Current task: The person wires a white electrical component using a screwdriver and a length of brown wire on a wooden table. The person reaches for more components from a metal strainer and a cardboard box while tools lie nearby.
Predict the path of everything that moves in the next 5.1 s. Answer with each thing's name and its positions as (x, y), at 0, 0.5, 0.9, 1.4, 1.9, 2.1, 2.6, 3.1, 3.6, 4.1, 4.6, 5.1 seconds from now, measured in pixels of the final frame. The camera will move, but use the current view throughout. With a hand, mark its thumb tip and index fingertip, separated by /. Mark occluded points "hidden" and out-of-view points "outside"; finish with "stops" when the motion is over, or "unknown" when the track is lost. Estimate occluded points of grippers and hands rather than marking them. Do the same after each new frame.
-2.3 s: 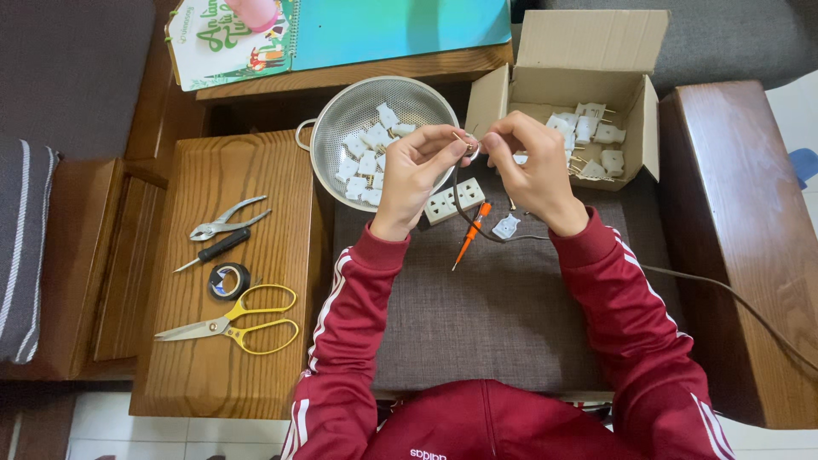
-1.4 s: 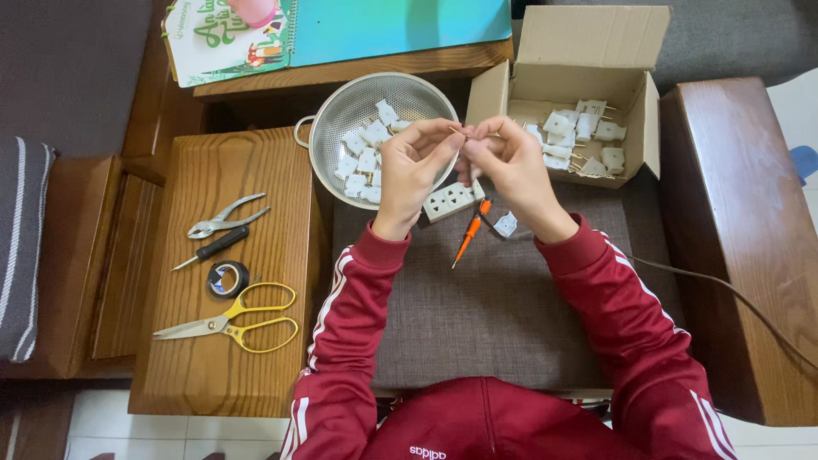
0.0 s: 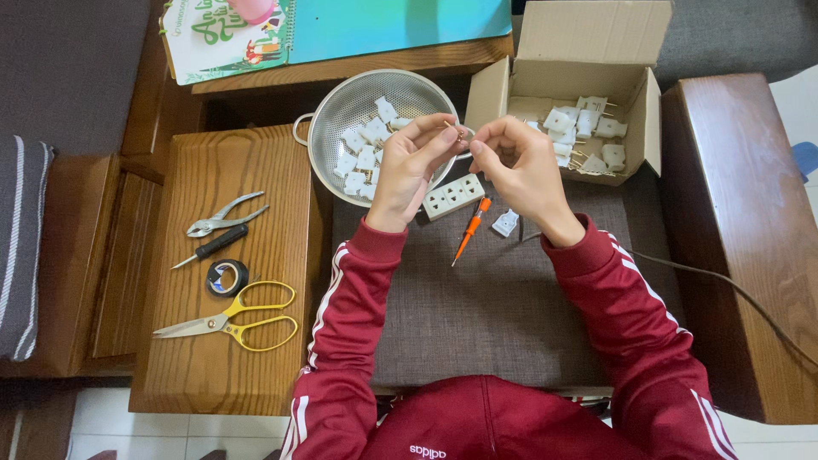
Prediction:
orange screwdriver: (472, 227) (472, 227) (472, 227) (472, 227) (472, 227) (472, 227) (472, 227) (472, 227) (472, 227) (472, 227) (469, 235) (444, 232)
brass plug pin: (450, 125) (450, 126) (451, 125) (451, 125) (453, 126) (452, 125) (448, 123) (449, 120) (449, 121) (434, 115) (432, 113) (425, 112)
left hand: (455, 131)/(455, 117) (458, 132)/(454, 115) (460, 132)/(455, 115) (462, 133)/(457, 115) (464, 135)/(460, 118) (463, 133)/(462, 118) (460, 131)/(463, 119) (455, 128)/(461, 120) (457, 130)/(465, 124) (442, 124)/(450, 117) (438, 121)/(446, 114) (432, 119)/(440, 112)
right hand: (473, 143)/(470, 142) (473, 142)/(473, 141) (476, 142)/(473, 140) (476, 147)/(473, 146) (476, 147)/(473, 146) (476, 145)/(472, 146) (476, 140)/(473, 138) (468, 141)/(482, 140) (468, 145)/(483, 146) (463, 152)/(476, 139) (461, 223)/(459, 223) (455, 239)/(443, 238)

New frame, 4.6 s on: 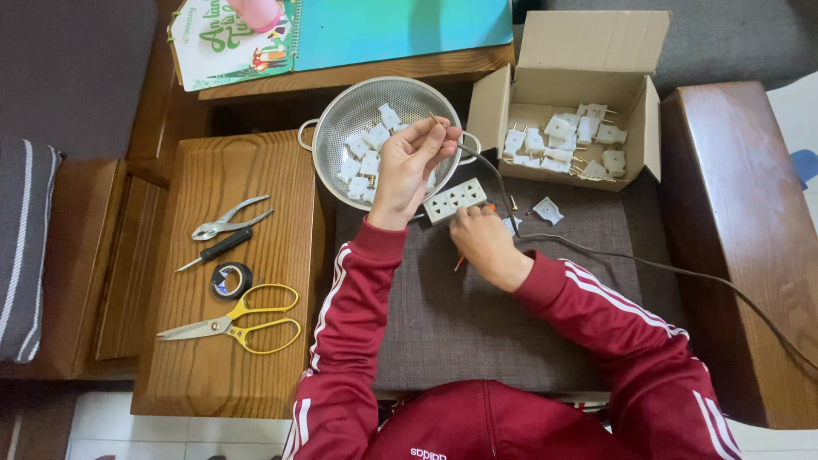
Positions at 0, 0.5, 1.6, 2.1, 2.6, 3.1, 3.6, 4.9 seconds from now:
orange screwdriver: (470, 240) (447, 236) (506, 141) (507, 145) (512, 142) (521, 140) stops
brown electrical wire: (658, 268) (664, 268) (678, 272) (681, 272) (679, 271) (678, 271) (685, 273) (688, 273)
brass plug pin: (435, 119) (429, 118) (440, 124) (450, 129) (452, 131) (455, 133) (451, 131) (449, 132)
left hand: (441, 126)/(448, 120) (435, 125)/(443, 118) (446, 133)/(452, 126) (455, 137)/(460, 131) (456, 137)/(460, 131) (459, 139)/(464, 133) (454, 137)/(458, 131) (451, 139)/(456, 132)
right hand: (462, 228)/(460, 228) (457, 242)/(445, 241) (515, 139)/(506, 138) (524, 147)/(513, 150) (519, 142)/(516, 136) (528, 126)/(535, 129) (525, 133)/(538, 125) (519, 138)/(528, 129)

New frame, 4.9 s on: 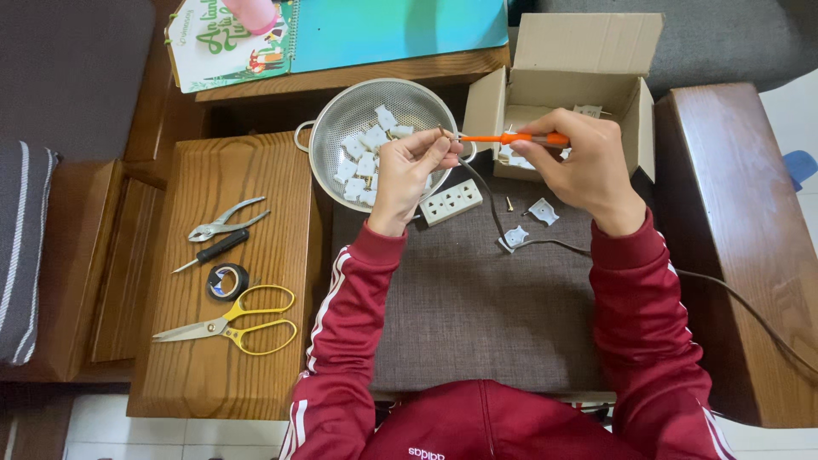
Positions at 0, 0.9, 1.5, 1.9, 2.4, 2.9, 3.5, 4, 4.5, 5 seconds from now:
orange screwdriver: (514, 138) (509, 146) (505, 144) (506, 153) (421, 266) (430, 246) stops
brown electrical wire: (683, 272) (677, 272) (672, 270) (672, 272) (653, 266) (657, 267) (660, 265) (662, 264) (662, 265) (671, 269)
brass plug pin: (445, 133) (442, 131) (440, 132) (435, 126) (432, 123) (461, 138) (465, 139) (471, 138) (481, 125) (504, 115)
left hand: (447, 139)/(452, 133) (444, 136)/(449, 129) (442, 136)/(446, 130) (440, 132)/(445, 125) (437, 128)/(442, 119) (463, 147)/(465, 126) (473, 148)/(471, 134) (474, 148)/(467, 125) (472, 147)/(463, 122) (489, 210)/(508, 208)
right hand: (514, 139)/(523, 129) (503, 149)/(504, 139) (499, 147)/(499, 137) (505, 161)/(507, 151) (427, 271)/(430, 252) (471, 164)/(470, 153) (473, 169)/(474, 159) (478, 160)/(476, 152) (487, 152)/(486, 145) (501, 141)/(508, 147)

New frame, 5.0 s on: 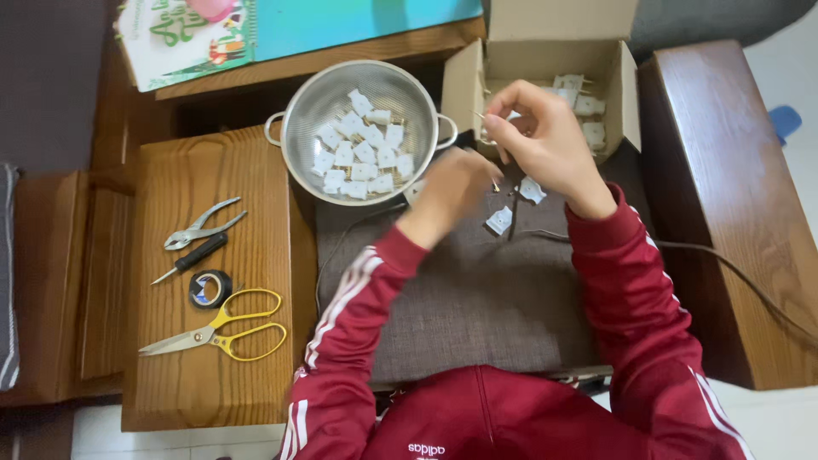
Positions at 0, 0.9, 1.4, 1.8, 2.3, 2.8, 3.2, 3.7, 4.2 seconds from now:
orange screwdriver: (415, 236) (415, 236) (415, 236) (415, 236) (410, 237) (440, 257) (465, 72) (467, 79) (468, 79)
brown electrical wire: (665, 244) (663, 243) (648, 241) (635, 234) (632, 236) (629, 234) (652, 241) stops
brass plug pin: (486, 89) (491, 64) (450, 94) (432, 97) (411, 100) (390, 104) (403, 103) (403, 106) (403, 112)
brass plug pin: (495, 185) (492, 180) (491, 178) (466, 130) (462, 128) (453, 125) (473, 132) hidden hidden
left hand: (478, 189)/(497, 186) (480, 175)/(495, 170) (497, 187)/(502, 176) (464, 133)/(461, 126) (465, 134)/(460, 122) (448, 121)/(460, 106) (471, 136)/(474, 119) (462, 131)/(467, 121) (457, 126)/(460, 115)
right hand: (484, 118)/(491, 125) (492, 101)/(495, 95) (458, 125)/(456, 115) (424, 240)/(423, 233) (429, 234)/(420, 226) (457, 256)/(456, 251) (488, 114)/(459, 105) (466, 122)/(460, 116) (465, 122)/(456, 112)

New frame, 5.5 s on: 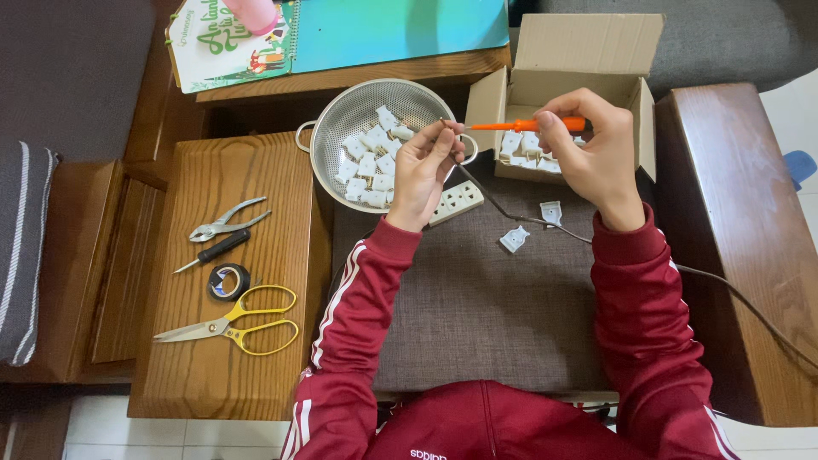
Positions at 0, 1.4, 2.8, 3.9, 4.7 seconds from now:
right hand: (543, 112)/(540, 112) (524, 128)/(527, 114) (538, 125)/(550, 112) (541, 118)/(549, 115) (546, 115)/(553, 113)

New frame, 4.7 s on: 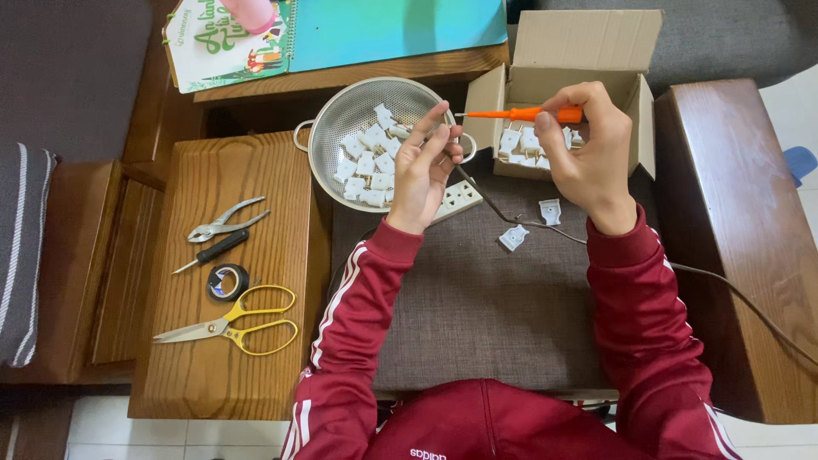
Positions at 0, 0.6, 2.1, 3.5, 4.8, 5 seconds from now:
orange screwdriver: (521, 114) (520, 116) (532, 128) (445, 258) stops
brown electrical wire: (679, 267) (678, 267) (692, 270) (640, 254) (537, 260) (544, 257)
brass plug pin: (449, 116) (450, 121) (460, 128) (443, 121) (451, 104) (442, 98)
left hand: (445, 132)/(445, 106) (445, 133)/(450, 110) (465, 140)/(461, 113) (450, 134)/(440, 99) (454, 115)/(447, 83) (450, 113)/(443, 81)
right hand: (544, 113)/(551, 111) (542, 113)/(550, 112) (548, 122)/(562, 104) (448, 182)/(463, 163) (457, 176)/(450, 157) (466, 154)/(472, 155)

